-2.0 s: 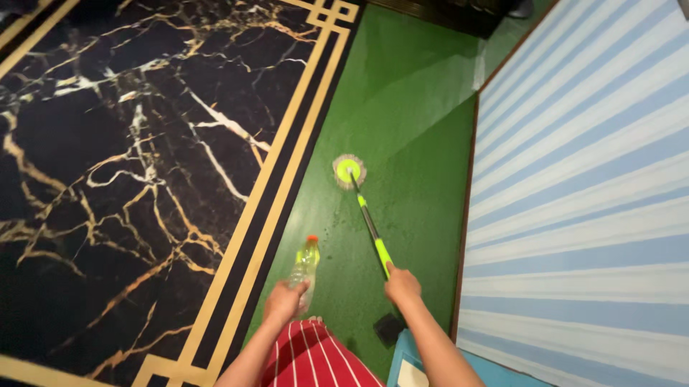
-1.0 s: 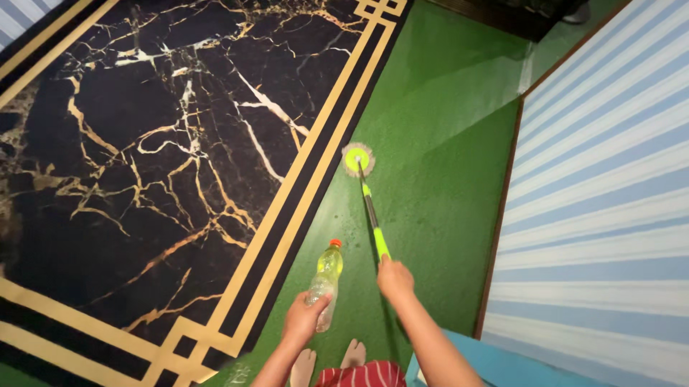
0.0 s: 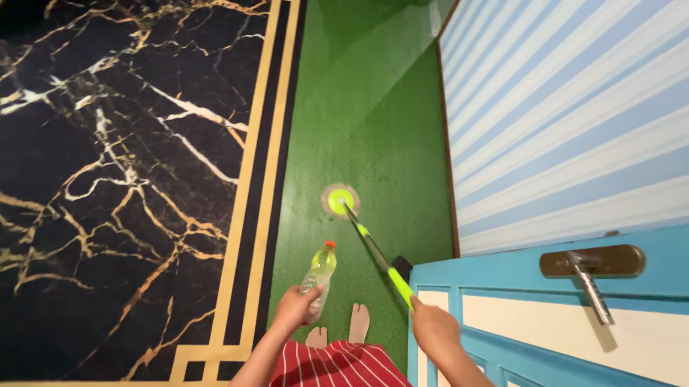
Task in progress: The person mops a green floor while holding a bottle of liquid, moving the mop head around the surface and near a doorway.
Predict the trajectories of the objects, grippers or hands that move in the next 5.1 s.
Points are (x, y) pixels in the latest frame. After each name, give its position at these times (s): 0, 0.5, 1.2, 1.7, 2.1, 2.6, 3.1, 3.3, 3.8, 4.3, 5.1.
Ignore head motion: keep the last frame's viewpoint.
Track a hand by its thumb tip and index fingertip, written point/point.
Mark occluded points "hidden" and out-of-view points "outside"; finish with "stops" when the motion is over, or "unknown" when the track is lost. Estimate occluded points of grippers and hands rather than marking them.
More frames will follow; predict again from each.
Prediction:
lime green spin mop: (362, 230) (380, 171) (413, 206) (422, 151) (442, 194) (450, 135) (464, 188) (466, 156) (465, 186) (461, 171) (360, 236)
clear plastic bottle with orange cap: (318, 279) (345, 261) (353, 240) (361, 233) (372, 226) (374, 230) (382, 226) (381, 229) (386, 230) (376, 247) (313, 331)
left hand: (319, 288)/(308, 291) (348, 267)/(335, 272) (356, 249)/(344, 254) (364, 240)/(351, 245) (374, 233)/(360, 237) (376, 236)/(359, 240) (385, 233)/(370, 237) (384, 236)/(369, 241) (389, 237)/(370, 241) (378, 257)/(362, 260) (322, 349)/(298, 345)
right hand: (415, 312)/(412, 300) (403, 230)/(402, 231) (448, 274)/(444, 269) (452, 215)/(446, 210) (473, 264)/(469, 259) (462, 192)/(461, 193) (474, 260)/(475, 253) (464, 213)/(464, 214) (476, 254)/(475, 251) (454, 231)/(456, 227) (397, 308)/(396, 298)

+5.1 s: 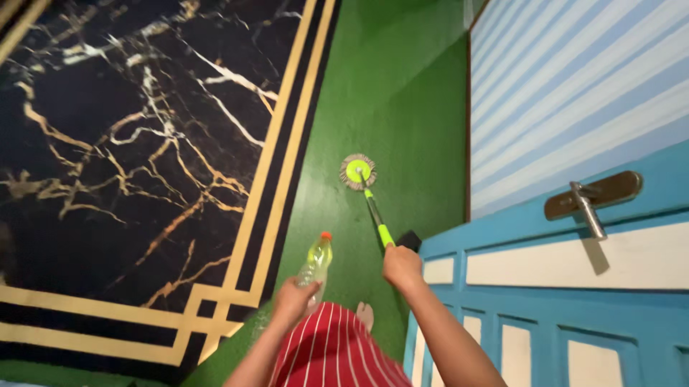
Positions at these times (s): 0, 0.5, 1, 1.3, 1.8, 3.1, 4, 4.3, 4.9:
lime green spin mop: (368, 193) (339, 243) (317, 210) (307, 235) (292, 263) (398, 227) (448, 196) (461, 234) (464, 218)
clear plastic bottle with orange cap: (314, 270) (288, 300) (276, 327) (274, 334) (272, 363) (336, 340) (365, 311) (367, 305) (352, 309)
left hand: (320, 284)/(300, 281) (291, 307)/(280, 312) (279, 338)/(269, 341) (279, 349)/(271, 351) (276, 373)/(273, 380) (338, 355)/(323, 353) (369, 324)/(353, 326) (371, 316)/(356, 318) (355, 324)/(340, 324)
right hand: (393, 262)/(393, 254) (390, 337)/(382, 307) (351, 283)/(352, 272) (339, 314)/(340, 301) (322, 328)/(325, 328) (437, 302)/(432, 295) (470, 264)/(467, 259) (464, 291)/(462, 292) (445, 267)/(446, 267)

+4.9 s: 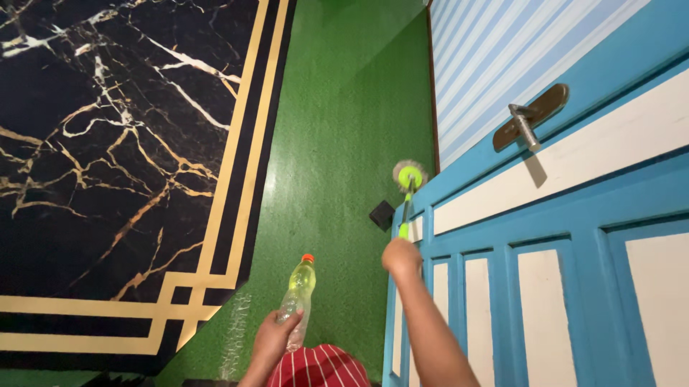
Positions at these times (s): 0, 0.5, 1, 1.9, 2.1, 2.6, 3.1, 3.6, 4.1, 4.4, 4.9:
lime green spin mop: (408, 198) (413, 185) (326, 244) (254, 329) (246, 292) (220, 373) (229, 329) outside (305, 298) (355, 379) (369, 310)
clear plastic bottle with orange cap: (297, 298) (281, 311) (291, 316) outside outside outside outside outside outside outside outside
left hand: (299, 311)/(287, 315) (283, 326)/(274, 329) (290, 331)/(285, 336) outside outside outside outside outside outside outside outside
right hand: (394, 248)/(396, 248) (388, 232)/(393, 231) (344, 349)/(347, 319) outside (282, 369)/(285, 358) outside outside outside (356, 379)/(353, 365) outside (406, 386)/(405, 381)

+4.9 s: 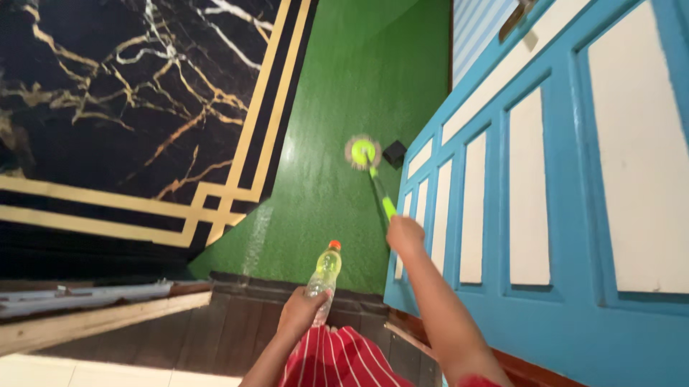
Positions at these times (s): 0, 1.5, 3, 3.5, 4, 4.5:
lime green spin mop: (374, 172) (308, 246) (242, 278) (236, 362) (262, 358) outside
clear plastic bottle with orange cap: (323, 282) (261, 315) outside outside outside outside
left hand: (327, 292)/(314, 295) (266, 319)/(259, 329) outside outside outside outside
right hand: (396, 229)/(395, 229) (340, 328)/(349, 314) (290, 374)/(298, 359) outside outside outside

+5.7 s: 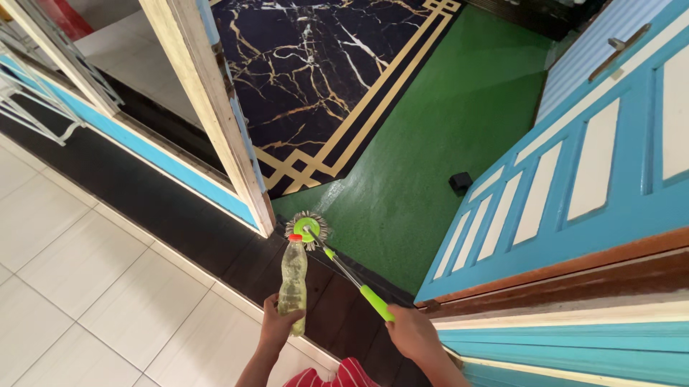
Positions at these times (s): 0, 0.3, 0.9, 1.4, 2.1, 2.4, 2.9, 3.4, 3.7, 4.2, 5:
lime green spin mop: (329, 254) (314, 214) (393, 244) (405, 183) (393, 150) (389, 146) (387, 128) (406, 145) (414, 140) (425, 153) (450, 158)
clear plastic bottle with orange cap: (293, 284) (305, 267) (323, 268) (341, 261) (348, 213) (342, 190) (343, 157) (356, 154) (366, 156) (375, 161) (402, 161)
left hand: (302, 312)/(279, 296) (312, 294)/(292, 275) (325, 293)/(309, 273) (345, 284)/(325, 269) (353, 233)/(335, 220) (344, 208)/(330, 195) (344, 170)/(332, 160) (355, 168)/(343, 157) (364, 170)/(353, 160) (374, 174)/(363, 163) (399, 174)/(391, 161)
right hand: (387, 322)/(390, 314) (359, 283)/(357, 271) (428, 315)/(431, 312) (413, 248)/(415, 240) (407, 196)/(406, 200) (409, 194)/(408, 196) (393, 162)/(393, 166) (417, 186)/(418, 188) (421, 181)/(420, 182) (429, 203)/(433, 200) (455, 210)/(455, 203)

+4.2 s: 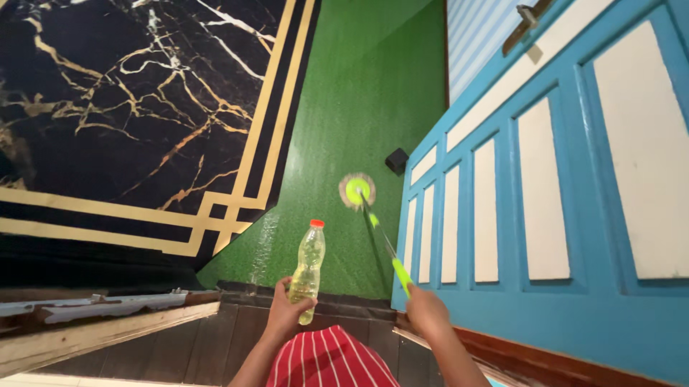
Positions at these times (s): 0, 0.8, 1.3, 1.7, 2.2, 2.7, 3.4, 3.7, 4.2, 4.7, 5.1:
lime green spin mop: (374, 219) (408, 202) (422, 224) (437, 247) (438, 286) outside (424, 330) outside (387, 320) outside outside
clear plastic bottle with orange cap: (308, 271) (346, 254) (349, 268) (345, 303) outside outside outside outside outside outside outside
left hand: (313, 300)/(291, 278) (349, 282)/(330, 258) (355, 298)/(332, 274) (356, 338)/(330, 314) outside outside outside outside outside outside outside
right hand: (406, 303)/(409, 289) (441, 281)/(437, 264) (447, 288)/(446, 288) (468, 331)/(465, 328) (460, 381)/(463, 372) outside outside outside outside outside outside

